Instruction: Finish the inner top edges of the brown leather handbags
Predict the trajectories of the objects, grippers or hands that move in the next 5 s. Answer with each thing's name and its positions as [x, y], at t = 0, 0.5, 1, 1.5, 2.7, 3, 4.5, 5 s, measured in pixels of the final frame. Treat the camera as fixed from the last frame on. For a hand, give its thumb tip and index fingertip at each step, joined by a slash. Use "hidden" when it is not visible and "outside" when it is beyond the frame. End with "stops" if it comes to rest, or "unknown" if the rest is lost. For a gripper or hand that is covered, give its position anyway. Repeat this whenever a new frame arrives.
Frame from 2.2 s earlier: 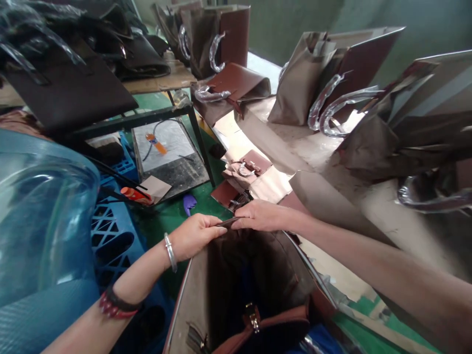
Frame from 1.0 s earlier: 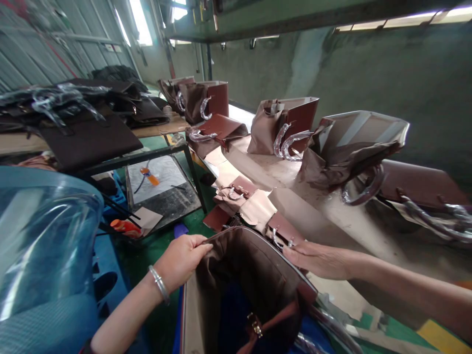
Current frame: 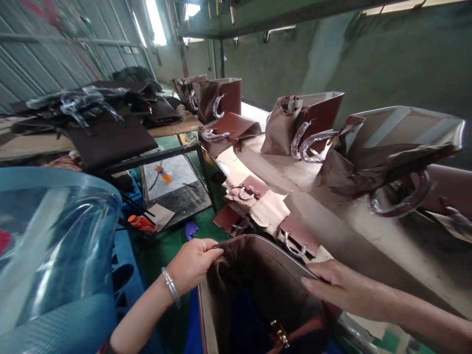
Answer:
brown leather handbag with fabric lining: [258, 300] [261, 300] [249, 282] [252, 280] [254, 273] [270, 286] [303, 260] [274, 270]
left hand: [226, 250]/[228, 260] [232, 251]/[234, 260] [227, 247]/[224, 253] [231, 244]/[229, 248] [227, 249]/[230, 243] [213, 264]/[227, 253] [272, 240]/[266, 243] [235, 236]/[238, 232]
right hand: [305, 283]/[325, 298] [249, 247]/[239, 234] [237, 237]/[236, 243] [250, 245]/[249, 244] [270, 241]/[276, 242] [281, 250]/[283, 253] [272, 251]/[268, 251] [265, 235]/[259, 239]

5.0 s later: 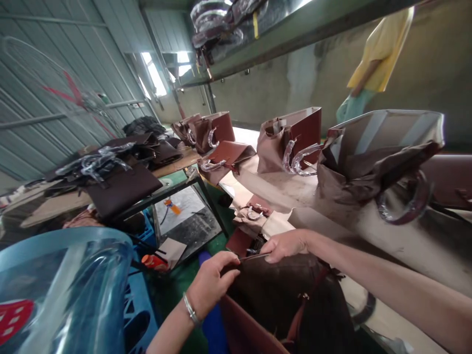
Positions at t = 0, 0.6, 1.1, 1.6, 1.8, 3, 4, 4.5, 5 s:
brown leather handbag with fabric lining: [284, 307] [284, 296] [285, 300] [284, 302] [286, 305] [283, 305] [275, 313] [272, 314] [268, 316]
left hand: [237, 272]/[240, 266] [234, 265]/[234, 268] [235, 268]/[236, 272] [233, 270]/[236, 273] [234, 273]/[237, 277] [237, 273]/[240, 278] [228, 270]/[223, 262] [224, 273]/[227, 273] [218, 273]/[222, 273]
right hand: [269, 265]/[265, 270] [268, 264]/[265, 267] [261, 264]/[267, 268] [261, 263]/[265, 269] [261, 260]/[263, 267] [258, 261]/[262, 267] [241, 263]/[246, 265] [234, 276]/[240, 270] [227, 272]/[239, 271]

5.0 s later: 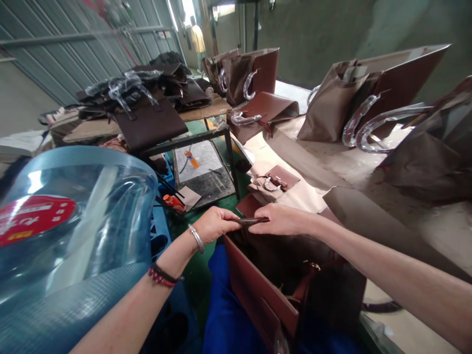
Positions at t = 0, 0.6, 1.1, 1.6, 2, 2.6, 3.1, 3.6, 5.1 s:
brown leather handbag with fabric lining: [291, 280] [295, 288] [302, 285] [289, 291] [291, 288] [281, 291] [280, 275] [274, 261] [331, 297]
left hand: [243, 227]/[245, 228] [245, 233]/[249, 230] [238, 249]/[254, 229] [240, 258]/[265, 236] [251, 247]/[262, 243] [240, 259]/[262, 251] [244, 246]/[259, 244] [242, 236]/[249, 237] [271, 247]/[284, 233]
right hand: [252, 229]/[263, 231] [248, 229]/[254, 231] [254, 226]/[263, 232] [272, 232]/[283, 240] [279, 237]/[294, 239] [283, 251]/[294, 250] [290, 246]/[291, 245] [279, 235]/[279, 237] [310, 242]/[312, 252]

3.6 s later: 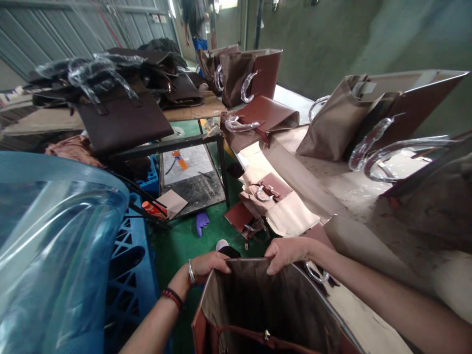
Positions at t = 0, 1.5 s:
brown leather handbag with fabric lining: [265, 313] outside
left hand: [228, 274]/[237, 273] [264, 318]/[282, 290]
right hand: [272, 276]/[271, 276] [319, 321]/[316, 319]

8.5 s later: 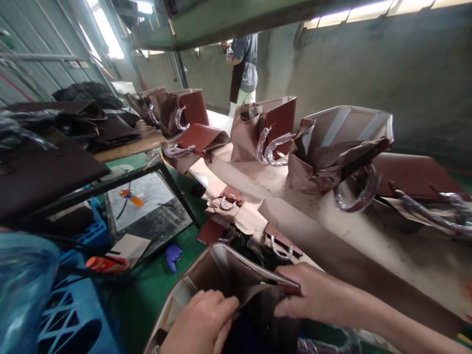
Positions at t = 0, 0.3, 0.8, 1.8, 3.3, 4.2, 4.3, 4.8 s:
brown leather handbag with fabric lining: [229, 305] [233, 316] outside outside outside [195, 351] [193, 353] outside
left hand: [225, 317]/[241, 315] [221, 279]/[238, 279] outside/[220, 341] [203, 293]/[207, 294] [214, 271]/[210, 279] [218, 266]/[212, 275] [215, 271]/[210, 275] [188, 278]/[184, 282]
right hand: [280, 311]/[283, 297] [269, 293]/[280, 296] outside [246, 293]/[243, 296] [241, 278]/[251, 282] [222, 280]/[233, 275] [219, 275]/[234, 275] [216, 281]/[234, 279]

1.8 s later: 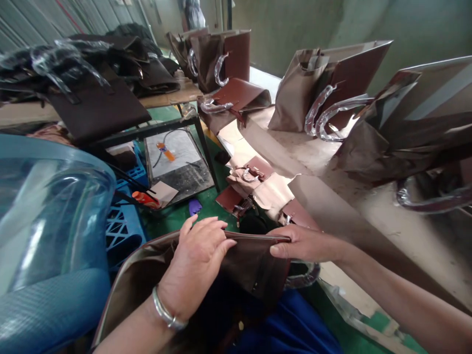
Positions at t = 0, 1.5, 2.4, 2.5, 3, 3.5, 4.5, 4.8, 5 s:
brown leather handbag with fabric lining: [206, 290] [214, 282] [216, 280] [214, 281] [199, 284] [203, 284] [208, 278] stops
left hand: [229, 240]/[232, 242] [240, 226]/[234, 232] [243, 224]/[236, 230] [240, 226]/[234, 229] [215, 225]/[210, 228] [215, 222]/[208, 229] [218, 218]/[208, 227] stops
right hand: [271, 253]/[264, 255] [266, 240]/[272, 247] [246, 236]/[256, 236] [244, 231]/[256, 236] [240, 235]/[257, 239] [240, 236]/[257, 240] [241, 232]/[250, 240] [243, 232]/[251, 241] [243, 233]/[257, 241]

